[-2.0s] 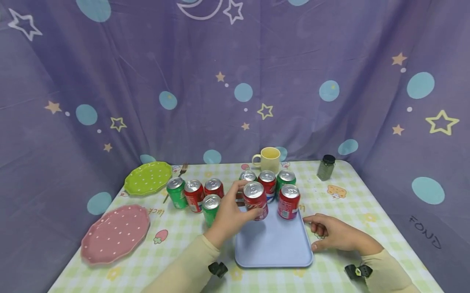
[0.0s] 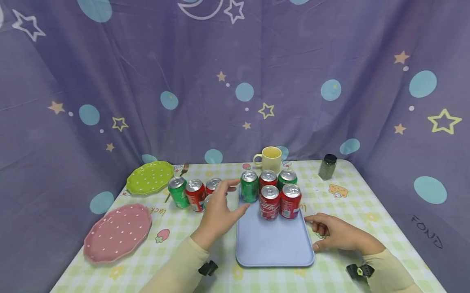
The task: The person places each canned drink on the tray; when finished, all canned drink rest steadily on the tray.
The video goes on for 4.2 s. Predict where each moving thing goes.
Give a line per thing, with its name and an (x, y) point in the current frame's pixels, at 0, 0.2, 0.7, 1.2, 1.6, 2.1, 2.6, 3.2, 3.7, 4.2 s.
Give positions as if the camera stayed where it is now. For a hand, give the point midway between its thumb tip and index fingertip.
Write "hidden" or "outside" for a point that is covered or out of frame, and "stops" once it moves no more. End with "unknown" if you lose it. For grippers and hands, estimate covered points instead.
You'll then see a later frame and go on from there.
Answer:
green soda can: (215, 211) (215, 211) (215, 211) (215, 211) (214, 211) (213, 209) (225, 203) (248, 202) stops
left hand: (239, 193) (220, 195) (211, 205) (210, 207) (210, 209) (209, 206) (220, 200) (243, 198) (244, 197) (230, 180)

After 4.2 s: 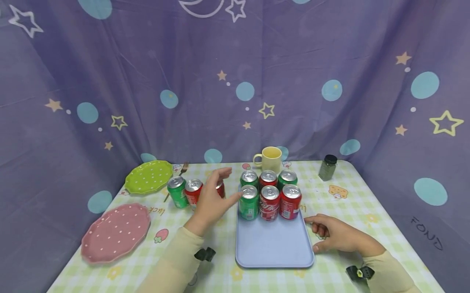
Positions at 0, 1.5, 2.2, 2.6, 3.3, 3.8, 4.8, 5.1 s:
green soda can: (177, 192) (175, 191) (165, 165) (218, 187) (286, 222) (295, 224) stops
left hand: (230, 181) (172, 185) (160, 162) (214, 183) (282, 218) (292, 220) (291, 218) (275, 206)

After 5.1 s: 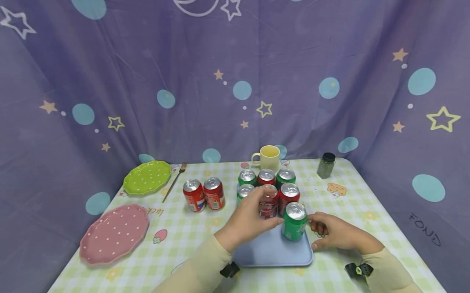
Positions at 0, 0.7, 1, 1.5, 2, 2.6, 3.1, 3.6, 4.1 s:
red cola can with blue patch: (194, 195) (194, 195) (194, 195) (194, 196) (192, 194) (183, 178) (212, 194) (252, 217) (268, 221)
left hand: (273, 205) (195, 169) (188, 177) (191, 189) (189, 189) (179, 172) (209, 189) (250, 211) (266, 216)

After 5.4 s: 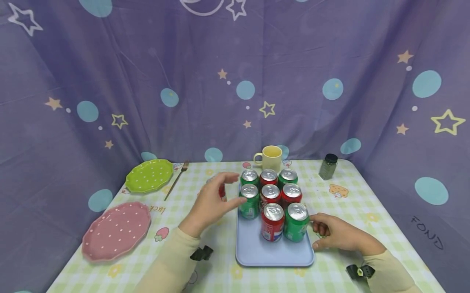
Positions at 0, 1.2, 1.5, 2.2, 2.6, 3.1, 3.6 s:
red cola can: (221, 190) (216, 192) (215, 192) (224, 202) (243, 216) (249, 222) (250, 222)
left hand: (236, 187) (211, 190) (212, 190) (221, 200) (240, 214) (245, 219) (244, 218)

